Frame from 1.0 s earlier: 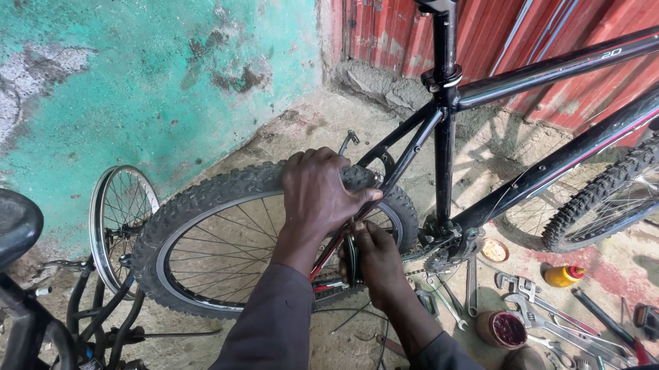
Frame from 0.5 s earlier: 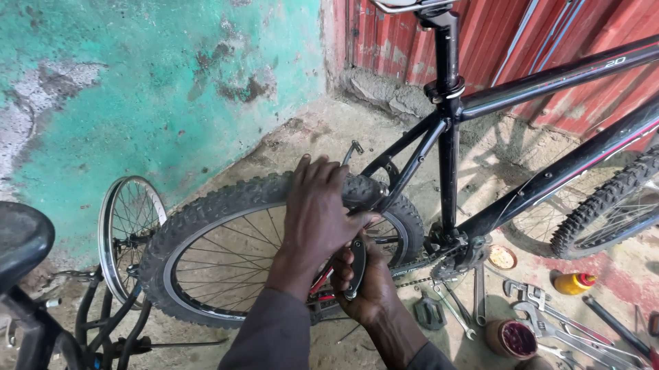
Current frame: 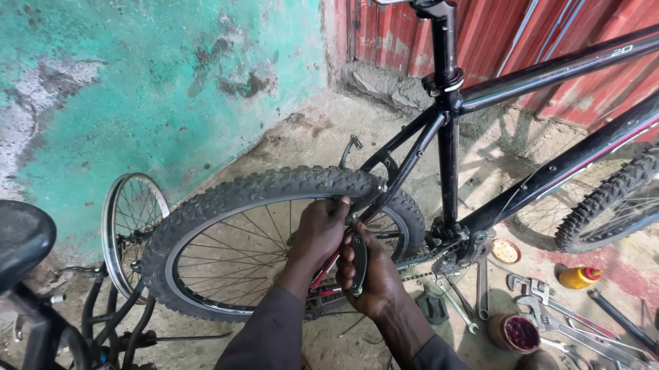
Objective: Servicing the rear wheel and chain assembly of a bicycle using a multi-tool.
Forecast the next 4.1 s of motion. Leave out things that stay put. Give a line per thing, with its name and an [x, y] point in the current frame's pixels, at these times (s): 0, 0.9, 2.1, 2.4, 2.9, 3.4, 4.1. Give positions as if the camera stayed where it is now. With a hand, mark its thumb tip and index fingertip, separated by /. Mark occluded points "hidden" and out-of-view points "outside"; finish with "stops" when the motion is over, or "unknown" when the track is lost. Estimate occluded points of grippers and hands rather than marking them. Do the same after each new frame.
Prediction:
folding bicycle multi-tool: [358, 262] [363, 264] [362, 262] [359, 262] [360, 247] [361, 264] [373, 250]
left hand: [347, 202]/[348, 232] [343, 199]/[341, 218] [347, 198]/[348, 218] [348, 198]/[347, 213] [350, 199]/[351, 223] [348, 197]/[346, 212] [352, 202]/[353, 229]
right hand: [365, 227]/[354, 241] [359, 235]/[350, 239] [366, 237]/[350, 236] [365, 233]/[347, 233] [351, 236]/[347, 238] [364, 234]/[349, 232] [384, 217]/[364, 221]

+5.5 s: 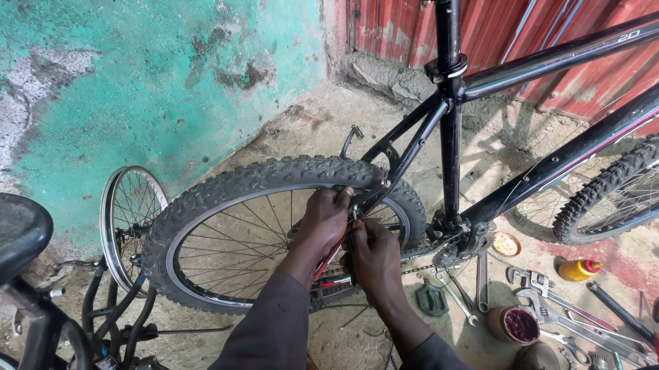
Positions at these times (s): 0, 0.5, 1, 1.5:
folding bicycle multi-tool: [355, 243] [356, 229] [350, 254] [366, 253]
right hand: [357, 222]/[344, 243] [354, 221]/[352, 242] [363, 215]/[352, 227] [364, 218]/[358, 222]

